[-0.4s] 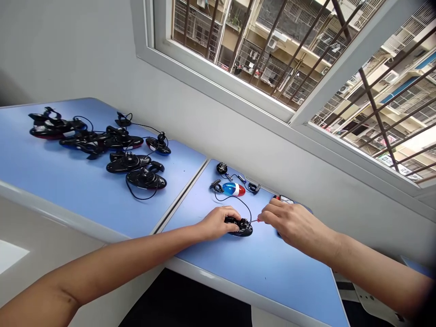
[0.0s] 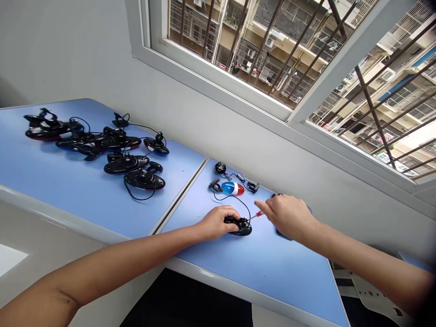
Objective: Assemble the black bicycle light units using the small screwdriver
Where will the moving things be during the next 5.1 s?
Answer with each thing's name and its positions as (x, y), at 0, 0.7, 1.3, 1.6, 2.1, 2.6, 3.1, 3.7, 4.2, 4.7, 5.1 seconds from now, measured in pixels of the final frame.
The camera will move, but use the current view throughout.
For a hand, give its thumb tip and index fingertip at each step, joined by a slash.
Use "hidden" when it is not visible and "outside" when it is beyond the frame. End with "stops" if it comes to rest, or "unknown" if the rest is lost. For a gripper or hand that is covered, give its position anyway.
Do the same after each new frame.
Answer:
small red-collared screwdriver: (258, 214) (260, 218) (259, 218) (260, 219) (262, 218) (263, 223) (263, 226) (263, 229) (263, 225) (262, 225) (259, 223)
left hand: (238, 228)/(241, 222) (243, 232)/(244, 220) (243, 226)/(250, 217) (240, 229)/(249, 215) (241, 235)/(243, 225) (242, 237)/(243, 230) (244, 236)/(244, 230) (241, 240)/(246, 231) (242, 240)/(247, 228) stops
right hand: (259, 203)/(273, 220) (266, 213)/(274, 224) (263, 215)/(272, 222) (264, 219)/(267, 222) (276, 213)/(264, 220) (266, 219)/(278, 230) (274, 226)/(266, 229) (266, 224)/(273, 233) (270, 225)/(272, 229) (269, 226)/(272, 231) (268, 226)/(265, 227)

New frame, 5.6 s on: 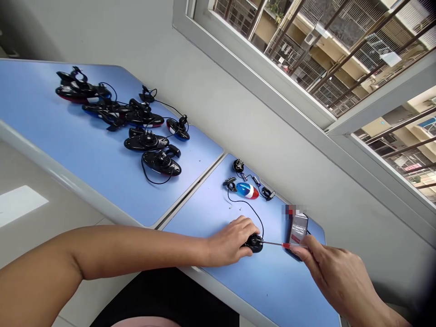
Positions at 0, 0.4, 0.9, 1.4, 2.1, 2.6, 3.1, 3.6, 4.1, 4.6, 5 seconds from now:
small red-collared screwdriver: (285, 245) (281, 252) (280, 251) (282, 250) (282, 253) (284, 251) (292, 250) (303, 240) (289, 223) (279, 220) (280, 218)
left hand: (251, 252)/(260, 241) (251, 252)/(259, 240) (251, 252)/(260, 241) (251, 253)/(260, 240) (251, 252)/(260, 241) (250, 251)/(261, 242) (250, 253)/(260, 243) (259, 241)/(254, 231) (254, 224)/(251, 215) (254, 259)/(257, 226) (241, 251)/(255, 233)
right hand: (295, 248)/(303, 253) (294, 258)/(308, 272) (291, 256)/(304, 268) (295, 255)/(302, 265) (292, 260)/(306, 269) (294, 259)/(293, 259) (297, 246)/(294, 250) (323, 236)/(311, 241) (302, 230)/(292, 225) (292, 227)/(281, 222) (292, 224)/(282, 219)

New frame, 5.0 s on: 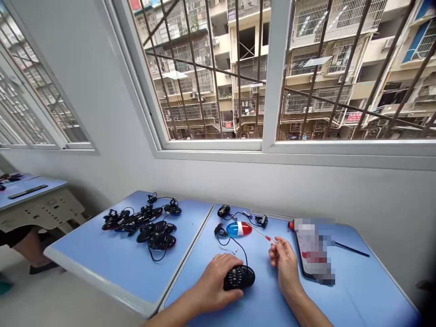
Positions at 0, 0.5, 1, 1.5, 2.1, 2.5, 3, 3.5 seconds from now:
small red-collared screwdriver: (268, 238) (267, 237) (267, 235) (266, 236) (267, 237) (266, 240) (269, 247) (269, 257)
black bicycle light with mount and cable: (238, 277) (183, 205) (165, 196) (166, 216) hidden hidden hidden hidden
left hand: (239, 294)/(244, 266) (190, 209)/(188, 198) (170, 202)/(169, 192) (170, 216)/(168, 213) (170, 211)/(168, 200) (231, 243)/(235, 228) (236, 233)/(238, 220) (227, 217)/(223, 207)
right hand: (275, 238)/(275, 238) (275, 237)/(274, 237) (275, 235)/(273, 236) (274, 235)/(271, 236) (275, 238)/(273, 239) (275, 239)/(271, 242) (277, 249)/(274, 250) (276, 261)/(277, 264)

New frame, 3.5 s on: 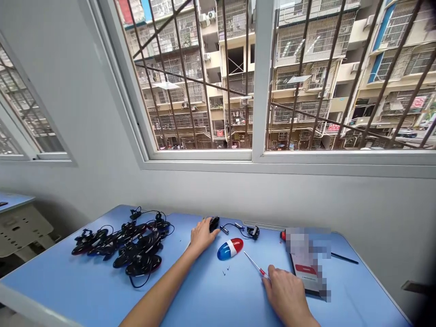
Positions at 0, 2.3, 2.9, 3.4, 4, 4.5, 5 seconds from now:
small red-collared screwdriver: (262, 272) hidden hidden (247, 254) stops
open black light base with cable: (213, 224) (236, 291) stops
blue and black battery: (239, 226) hidden (239, 260) (244, 268) (247, 272) (247, 282) (250, 276)
blue and black battery: (224, 231) hidden (232, 256) (216, 271) hidden hidden hidden
left hand: (217, 229)/(213, 219) (225, 236)/(228, 235) (230, 254)/(236, 256) (234, 256)/(240, 258) (232, 301)/(235, 284) (227, 311)/(230, 292) (228, 312)/(236, 286)

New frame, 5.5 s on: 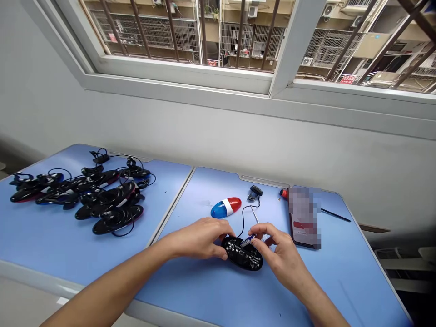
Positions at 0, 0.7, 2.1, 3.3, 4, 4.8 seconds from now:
left hand: (225, 257)/(235, 244) (235, 232)/(240, 240) (240, 226)/(239, 237) (242, 226)/(242, 231) (239, 228)/(236, 238) (243, 228)/(246, 227)
right hand: (254, 238)/(249, 236) (248, 242)/(239, 238) (249, 245)/(243, 242) (245, 241)/(243, 238) (246, 245)/(239, 244) (244, 240)/(244, 241)

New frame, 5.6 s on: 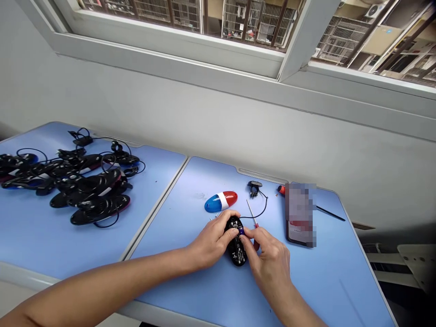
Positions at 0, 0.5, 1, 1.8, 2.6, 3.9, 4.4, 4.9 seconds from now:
open black light base with cable: (236, 241) (236, 241) (234, 240) (235, 241) (236, 244) (241, 267) stops
blue and black battery: hidden hidden hidden hidden hidden (235, 257) (240, 254) (244, 252)
left hand: (236, 228)/(240, 219) (236, 227)/(239, 217) (236, 226)/(239, 218) (236, 227)/(240, 219) (238, 230)/(239, 222) (226, 232)/(249, 214) (235, 240)/(248, 215) (229, 221)/(244, 199)
right hand: (246, 235)/(242, 235) (247, 234)/(242, 230) (245, 235)/(239, 227) (244, 234)/(239, 227) (248, 230)/(243, 232) (248, 252)/(233, 250) (238, 249)/(227, 251) (251, 238)/(242, 241)

